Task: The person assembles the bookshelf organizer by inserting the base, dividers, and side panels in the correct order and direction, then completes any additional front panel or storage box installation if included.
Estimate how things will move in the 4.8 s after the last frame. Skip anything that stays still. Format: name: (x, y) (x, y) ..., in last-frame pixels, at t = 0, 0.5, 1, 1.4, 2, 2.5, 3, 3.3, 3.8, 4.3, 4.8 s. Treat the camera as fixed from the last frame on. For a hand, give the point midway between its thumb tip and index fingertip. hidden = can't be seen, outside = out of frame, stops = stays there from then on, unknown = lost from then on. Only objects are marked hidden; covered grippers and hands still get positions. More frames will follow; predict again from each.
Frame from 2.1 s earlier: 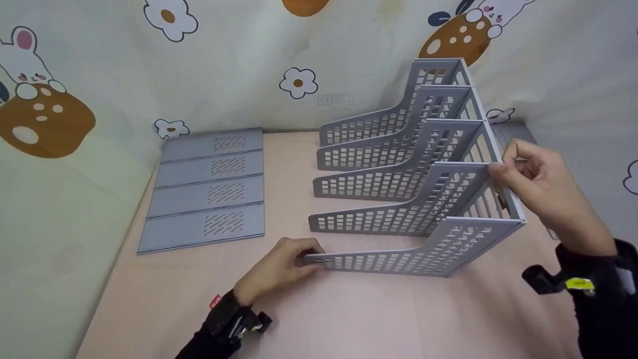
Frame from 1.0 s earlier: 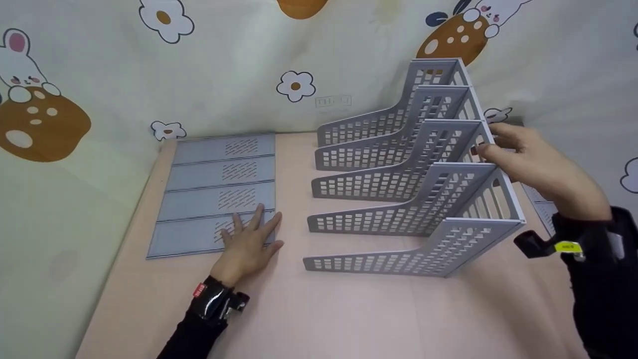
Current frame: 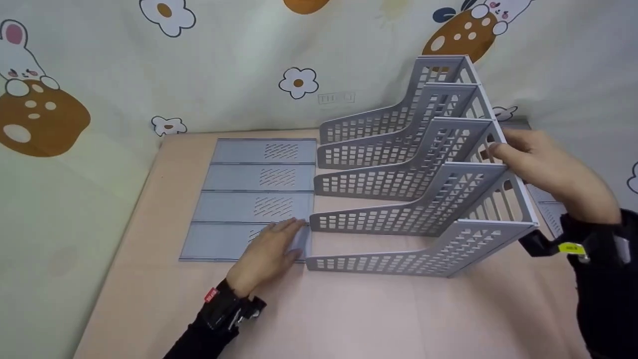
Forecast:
gray flat base panel with slotted vents: (252, 195) (253, 194) (268, 198) (273, 199) (277, 202) (268, 186) stops
left hand: (299, 239) (303, 236) (310, 247) (300, 242) (305, 243) (293, 211) (305, 147) (300, 133) (317, 130) stops
right hand: (480, 143) (494, 142) (498, 139) (492, 138) (488, 137) (488, 136) (490, 153) (491, 159) (495, 162) stops

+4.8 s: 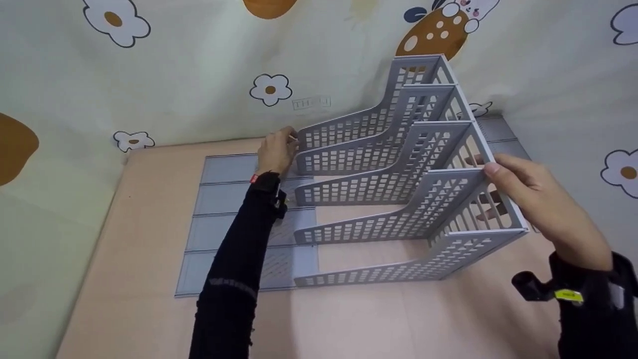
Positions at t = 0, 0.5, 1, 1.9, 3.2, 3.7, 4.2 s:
left hand: (293, 141) (299, 164) (295, 166) (293, 168) (298, 199) (299, 202) unknown

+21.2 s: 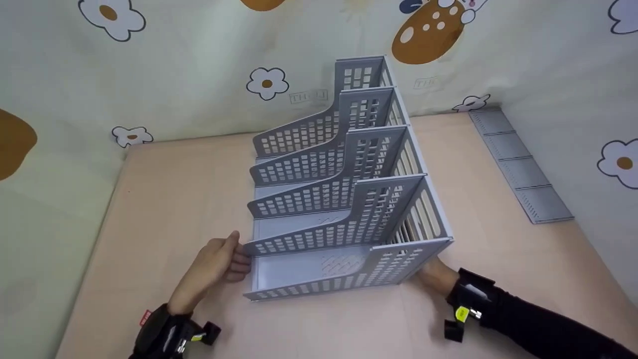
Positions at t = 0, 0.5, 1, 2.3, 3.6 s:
gray flat base panel with slotted vents: hidden (302, 224) (303, 224) (270, 207) (253, 198)
gray lattice divider rack with back panel: hidden (353, 189) (353, 190) (350, 185) (319, 188)

